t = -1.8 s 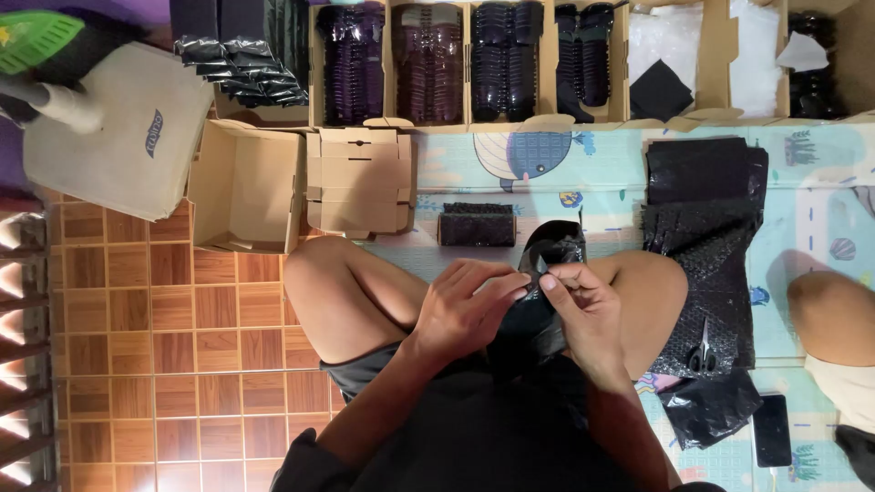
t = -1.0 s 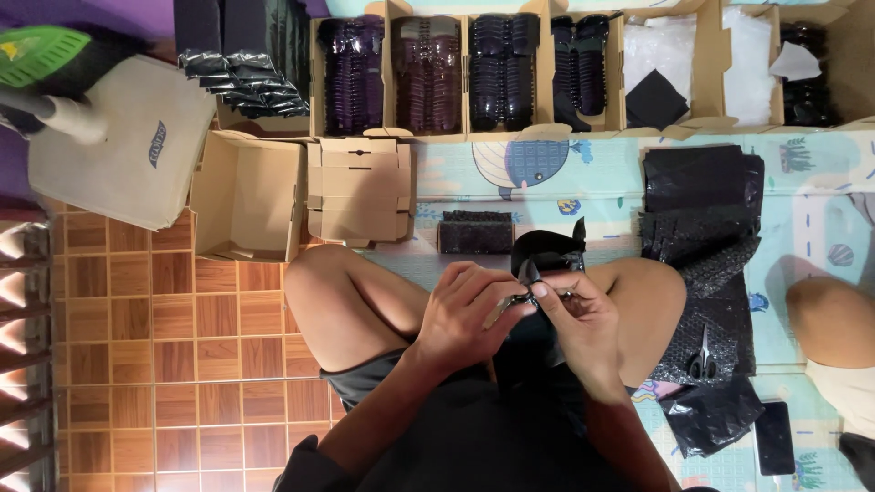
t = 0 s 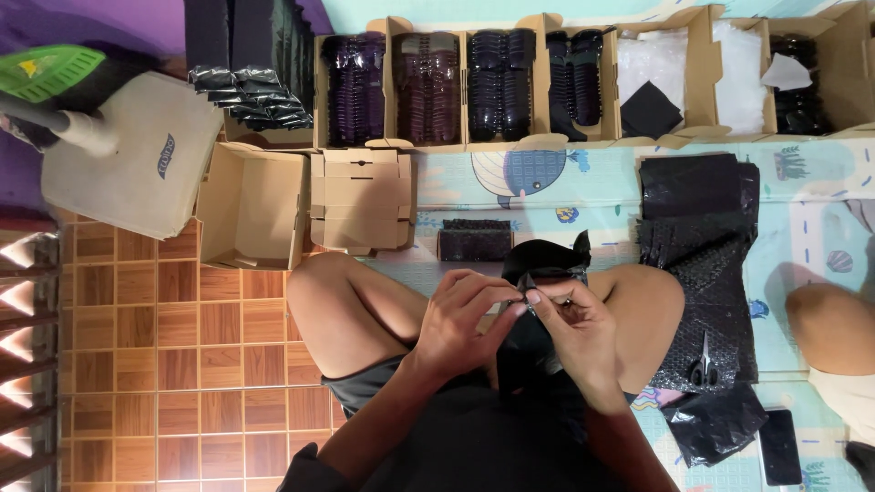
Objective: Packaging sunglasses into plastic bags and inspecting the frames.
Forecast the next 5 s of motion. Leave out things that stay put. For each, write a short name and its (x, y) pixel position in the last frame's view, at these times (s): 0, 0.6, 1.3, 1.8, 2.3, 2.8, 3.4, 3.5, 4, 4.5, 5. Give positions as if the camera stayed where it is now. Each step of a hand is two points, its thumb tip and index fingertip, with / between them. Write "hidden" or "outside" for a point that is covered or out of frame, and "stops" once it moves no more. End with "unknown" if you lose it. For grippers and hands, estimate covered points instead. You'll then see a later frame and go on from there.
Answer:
black plastic mailer bag: (536, 303) (531, 304) (532, 319) (535, 331) (536, 338) (548, 284) (537, 280) (537, 276) (527, 282) (524, 284) (518, 279)
left hand: (520, 304)/(520, 298) (495, 295)/(502, 302) (506, 303)/(524, 280) (525, 306)/(526, 301) (530, 322)/(517, 305) (501, 278)/(507, 266) (508, 284)/(508, 269) (509, 289)/(509, 273) (501, 297)/(502, 279) (485, 299)/(500, 276) (470, 273)/(477, 274)
right hand: (530, 294)/(536, 287) (544, 295)/(544, 300) (565, 299)/(560, 305) (551, 287)/(545, 292) (542, 282)/(536, 273) (554, 292)/(546, 283) (515, 292)/(517, 291) (517, 287)/(517, 291) (509, 298)/(513, 283) (506, 305)/(510, 293) (500, 317)/(503, 297)

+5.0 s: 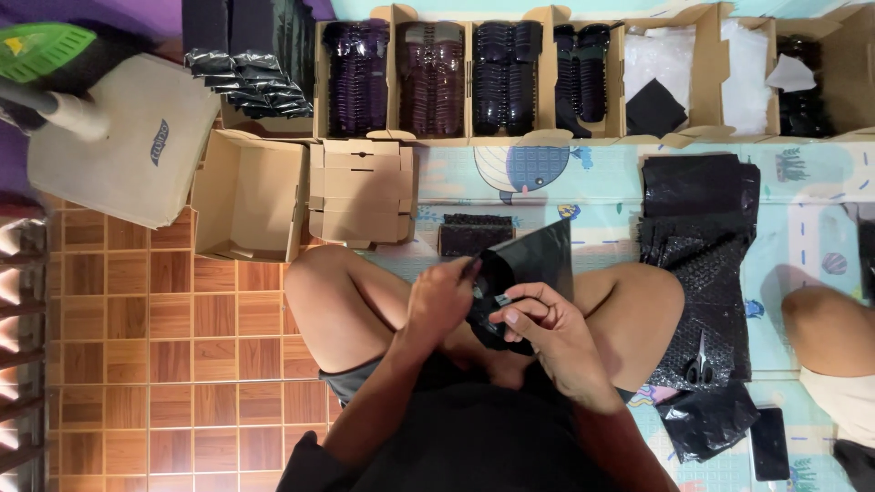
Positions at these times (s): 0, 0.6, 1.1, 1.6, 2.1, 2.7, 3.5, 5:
black plastic mailer bag: (522, 276) (484, 240) (479, 238) (478, 242) (487, 252) (488, 252) (486, 250) (485, 264)
left hand: (473, 269)/(479, 270) (434, 231)/(464, 250) (468, 258)/(462, 281) (457, 262)/(460, 279) (449, 262)/(445, 277) (450, 262)/(453, 279) (443, 258)/(466, 272) (485, 275)/(488, 279)
right hand: (505, 314)/(507, 294) (504, 310)/(501, 299) (500, 308)/(500, 299) (513, 302)/(525, 287) (501, 323)/(510, 319) (486, 323)/(494, 315) (496, 312)/(516, 318) (532, 301)/(537, 310)

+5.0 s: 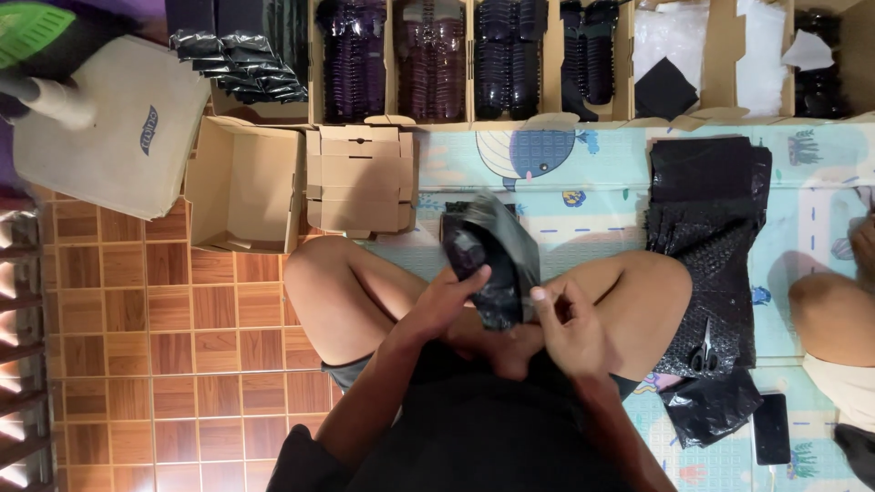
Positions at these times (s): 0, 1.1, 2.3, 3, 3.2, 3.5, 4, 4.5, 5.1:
black plastic mailer bag: (489, 256) (559, 268) (547, 262) (549, 273) (545, 274) (548, 271) (540, 260) (526, 263) (517, 276)
left hand: (489, 267)/(492, 270) (508, 287)/(511, 258) (473, 252)/(464, 214) (506, 266)/(502, 237) (503, 265)/(498, 238) (479, 269)/(477, 236) (453, 249)/(455, 210) (478, 269)/(478, 253) (495, 271)/(491, 260)
right hand: (538, 294)/(543, 302) (607, 229)/(613, 225) (621, 248)/(631, 246) (610, 258)/(626, 252) (605, 259)/(617, 255) (616, 256)/(631, 250) (613, 254)/(625, 250) (596, 256)/(594, 260) (537, 304)/(575, 232)

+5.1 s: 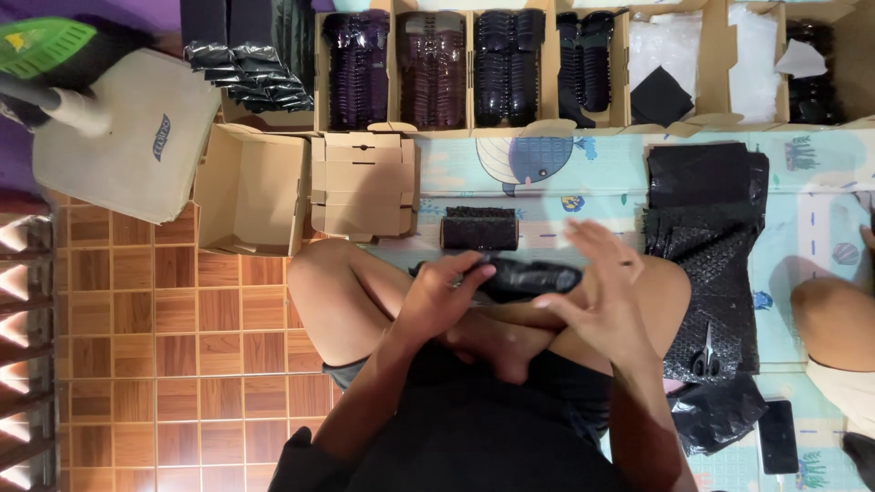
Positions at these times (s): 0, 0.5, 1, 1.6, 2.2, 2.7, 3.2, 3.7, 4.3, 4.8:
black plastic mailer bag: (513, 277) (521, 271) (474, 223) (438, 179) stops
small box in black bubble wrap: (480, 230) (480, 230) (480, 230) (480, 230) (475, 232) (478, 250) (485, 252) (480, 248) (480, 238) (486, 248)
left hand: (489, 270)/(485, 260) (480, 282)/(477, 240) (420, 185)/(413, 185) (366, 164)/(338, 152) (438, 226)/(430, 224) (446, 238)/(441, 237) (457, 265)/(470, 250) (456, 258)/(465, 236) (449, 240)/(451, 243) (475, 248)/(468, 241)
right hand: (530, 300)/(565, 230) (543, 245)/(553, 233) (539, 179)/(545, 177) (526, 175)/(526, 177) (511, 222)/(518, 212) (506, 240)/(506, 225) (489, 274)/(482, 245) (499, 267)/(490, 237) (493, 257)/(482, 225) (489, 259)/(495, 229)

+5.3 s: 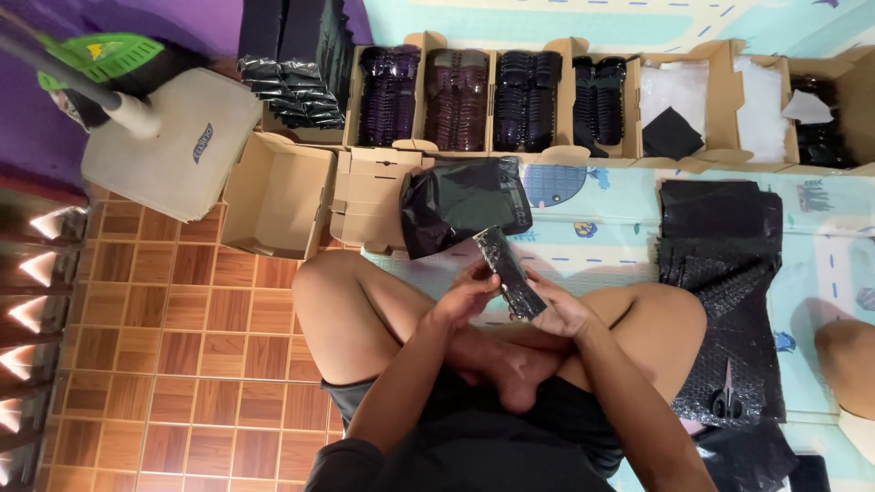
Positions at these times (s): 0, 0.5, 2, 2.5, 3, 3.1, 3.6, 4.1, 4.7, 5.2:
black plastic mailer bag: (463, 204) (463, 204) (463, 204) (463, 204) (463, 204) (463, 204) (454, 202) (451, 223) stops
small box in black bubble wrap: (509, 273) (497, 268) (508, 259) (521, 247) (506, 226) (506, 222) (540, 196) (539, 207) (522, 252) (516, 246)
left hand: (509, 271)/(507, 254) (507, 269)/(489, 247) (483, 242)/(474, 224) (509, 269)/(502, 213) (492, 236)/(488, 194) (494, 227)/(491, 190) (485, 216)/(493, 208) (490, 251)/(485, 254) (479, 242)/(471, 227) (480, 238)/(478, 233)
right hand: (523, 282)/(516, 268) (514, 281)/(512, 257) (516, 287)/(522, 251) (532, 277)/(530, 225) (511, 257)/(507, 215) (511, 255)/(506, 212) (537, 223)/(549, 185) (538, 231)/(549, 193) (533, 274)/(521, 245) (529, 272)/(520, 227)

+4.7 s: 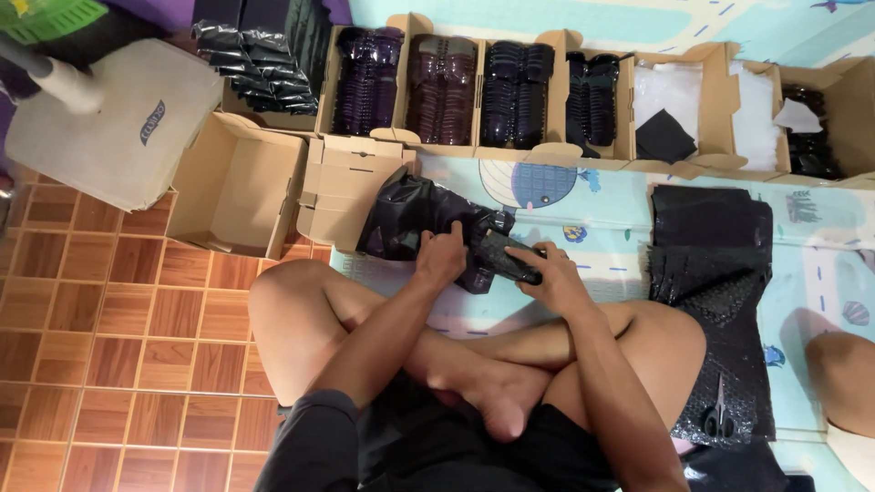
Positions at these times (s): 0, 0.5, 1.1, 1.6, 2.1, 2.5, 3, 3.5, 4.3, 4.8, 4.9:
black plastic mailer bag: (431, 224) (427, 221) (480, 215) (473, 221) (490, 252) (498, 248) (497, 252) (488, 230) (491, 210) (497, 221) (497, 220)
left hand: (463, 245)/(454, 230) (464, 241)/(463, 235) (474, 232)/(470, 237) (487, 212)/(442, 200) (497, 252)/(466, 247) (480, 228)/(453, 231) (495, 229)/(483, 239) (485, 213)/(469, 212) (447, 195)/(452, 187) (456, 203)/(464, 196) (454, 203)/(463, 195)
right hand: (521, 282)/(508, 249) (516, 279)/(509, 230) (522, 254)/(530, 220) (493, 276)/(508, 241) (496, 282)/(503, 223) (504, 272)/(503, 237) (495, 272)/(487, 226) (513, 284)/(531, 218) (602, 232)/(602, 221) (545, 202)/(546, 202) (547, 198)/(547, 200)

